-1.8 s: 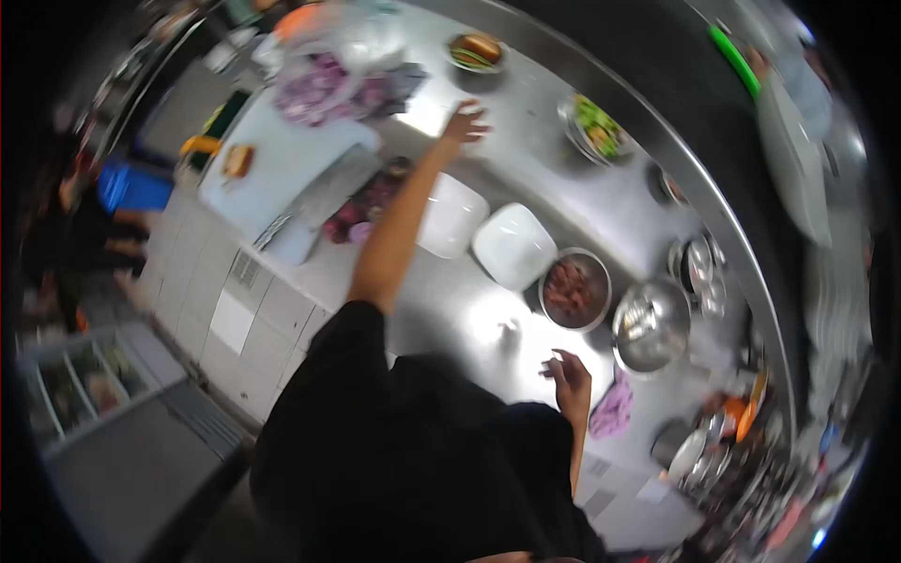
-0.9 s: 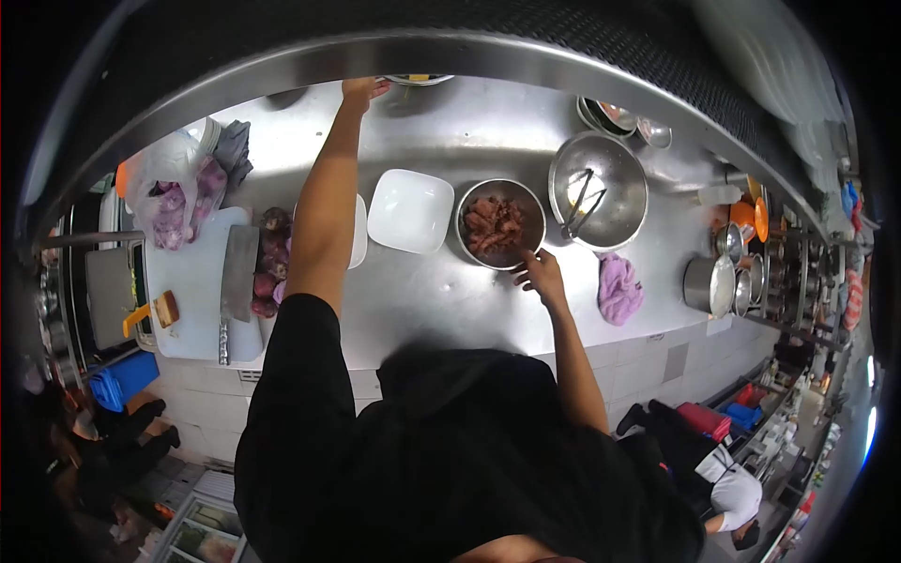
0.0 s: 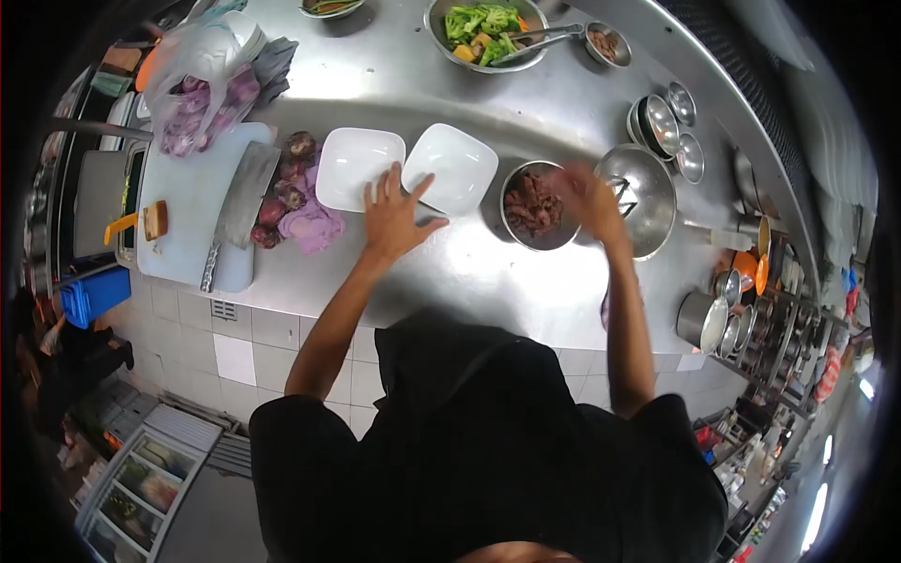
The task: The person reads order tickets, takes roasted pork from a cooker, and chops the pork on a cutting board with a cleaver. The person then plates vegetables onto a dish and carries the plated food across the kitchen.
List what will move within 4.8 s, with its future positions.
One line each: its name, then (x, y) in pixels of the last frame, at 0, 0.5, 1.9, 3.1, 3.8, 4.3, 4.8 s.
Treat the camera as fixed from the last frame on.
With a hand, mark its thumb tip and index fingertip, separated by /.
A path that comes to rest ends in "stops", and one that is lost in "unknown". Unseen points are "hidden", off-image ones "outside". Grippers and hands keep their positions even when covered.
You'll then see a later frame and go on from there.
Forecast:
white square dish: (359, 169) (415, 113) (422, 104) stops
white square dish: (450, 169) (501, 116) (506, 106) stops
metal tongs: (539, 41) (525, 52) (559, 61) (533, 38) (501, 23) (514, 51) (557, 107)
left hand: (439, 210)/(425, 175) (497, 151)/(472, 122) (315, 231)/(295, 220) stops
right hand: (553, 178)/(559, 170) (558, 42)/(560, 13) (571, 77)/(589, 81) (540, 43)/(561, 31) (505, 20)/(528, 19) (523, 51)/(546, 51) (573, 117)/(592, 119)

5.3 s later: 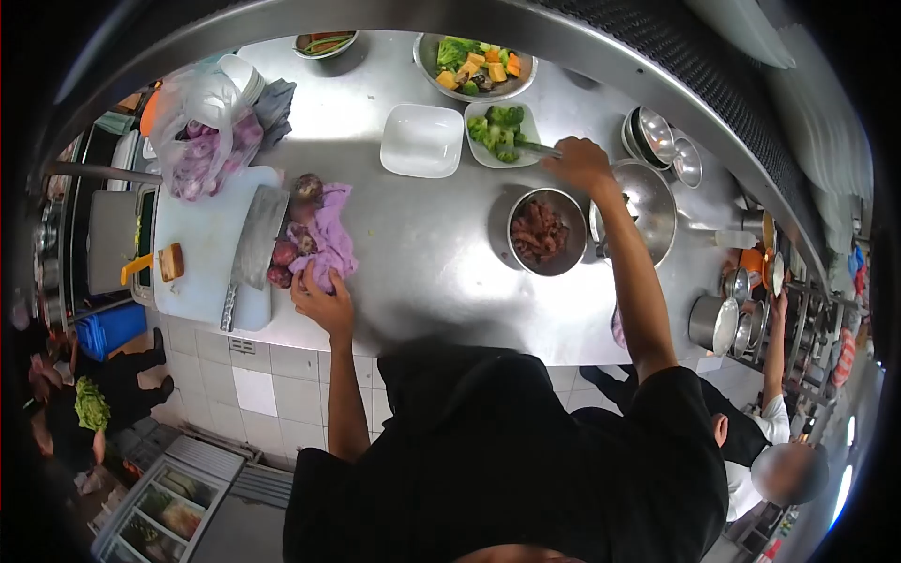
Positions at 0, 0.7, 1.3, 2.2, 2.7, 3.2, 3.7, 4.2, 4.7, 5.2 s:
metal tongs: (535, 148) (483, 71) (475, 90) (481, 84) (455, 66) (477, 47) (482, 64) (459, 116) (514, 52) (506, 88)
left hand: (332, 267)/(311, 258) (386, 157)/(384, 151) (357, 226)/(348, 217) (323, 265)/(316, 259) stops
right hand: (547, 155)/(564, 154) (489, 60)/(504, 48) (493, 98)/(509, 82) (487, 88)/(509, 77) (472, 62)/(488, 50) (494, 54)/(507, 44) (489, 67)/(509, 61) (477, 123)/(506, 117) (527, 53)/(544, 46) (529, 86)/(547, 86)

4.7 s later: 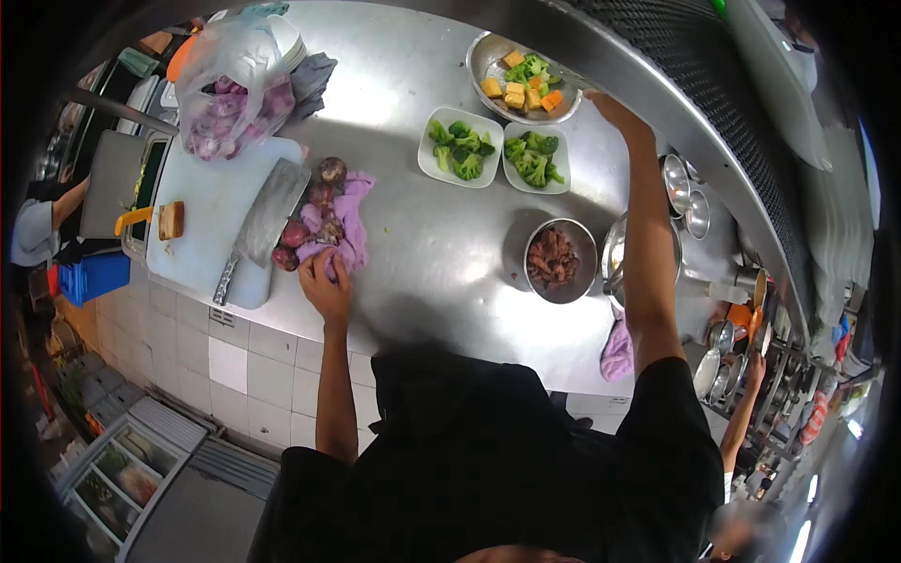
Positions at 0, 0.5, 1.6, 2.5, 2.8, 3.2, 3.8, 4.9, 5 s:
metal tongs: (569, 82) (559, 117) (568, 74) (565, 88) (554, 94) (499, 170) (573, 108) (552, 86) (550, 80)
left hand: (335, 251)/(329, 246) (334, 253)/(329, 246) (337, 253)/(331, 247) (336, 253)/(330, 247) (337, 253)/(331, 246) (338, 254)/(331, 248) (338, 253)/(331, 247) (431, 271)/(411, 260) (426, 269)/(406, 259)
right hand: (582, 86)/(597, 82) (583, 122)/(597, 124) (578, 83)/(594, 81) (576, 87)/(592, 90) (576, 113)/(585, 116) (516, 190)/(531, 183) (581, 119)/(596, 126) (559, 86)/(574, 85) (556, 77)/(570, 74)

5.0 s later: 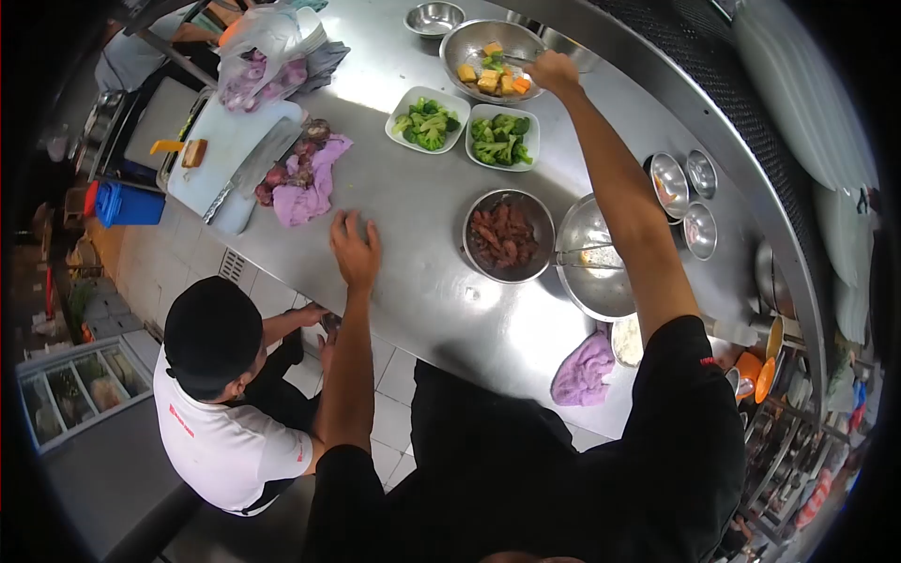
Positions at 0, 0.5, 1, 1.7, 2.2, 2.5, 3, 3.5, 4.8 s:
white square dish: (503, 138) (503, 138) (547, 136) (593, 109) stops
metal tongs: (518, 62) (536, 137) (589, 148) (575, 91) (444, 93) (457, 102) (465, 94) (477, 101) (515, 72)
perforated steel colander: (494, 61) (494, 61) (494, 61) (472, 55) (414, 66) (416, 58) (425, 63) (428, 61) (494, 63)
left hand: (369, 218)/(352, 205) (413, 196)/(403, 184) (520, 148)/(513, 142) (427, 50)/(416, 54) (364, 75)/(349, 84) (374, 75)/(363, 82) (376, 84)/(372, 86) (375, 76)/(371, 77) (382, 120)/(375, 113)
right hand: (521, 57)/(541, 59) (549, 147)/(563, 147) (597, 158)/(612, 171) (569, 92)/(584, 88) (440, 96)/(462, 95) (452, 106)/(473, 105) (458, 101)/(473, 97) (469, 104)/(484, 101) (537, 205)/(545, 196)

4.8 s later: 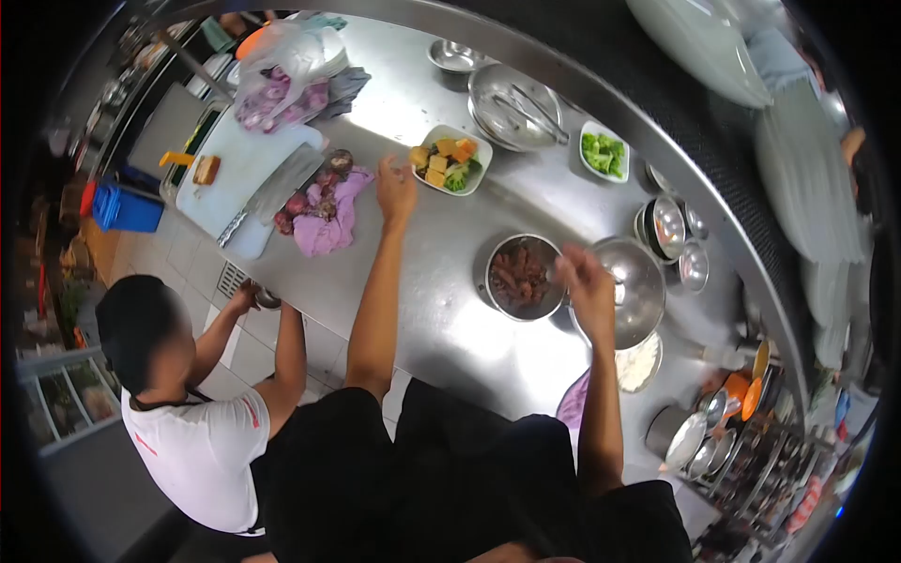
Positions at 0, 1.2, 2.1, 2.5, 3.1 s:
white square dish: (452, 160) (466, 203) outside outside outside
left hand: (409, 158)/(402, 150) (521, 387)/(528, 370) (616, 460)/(627, 455) (675, 525)/(680, 525) (659, 507)/(658, 501)
right hand: (561, 258)/(566, 248) (497, 231)/(492, 219) outside outside outside

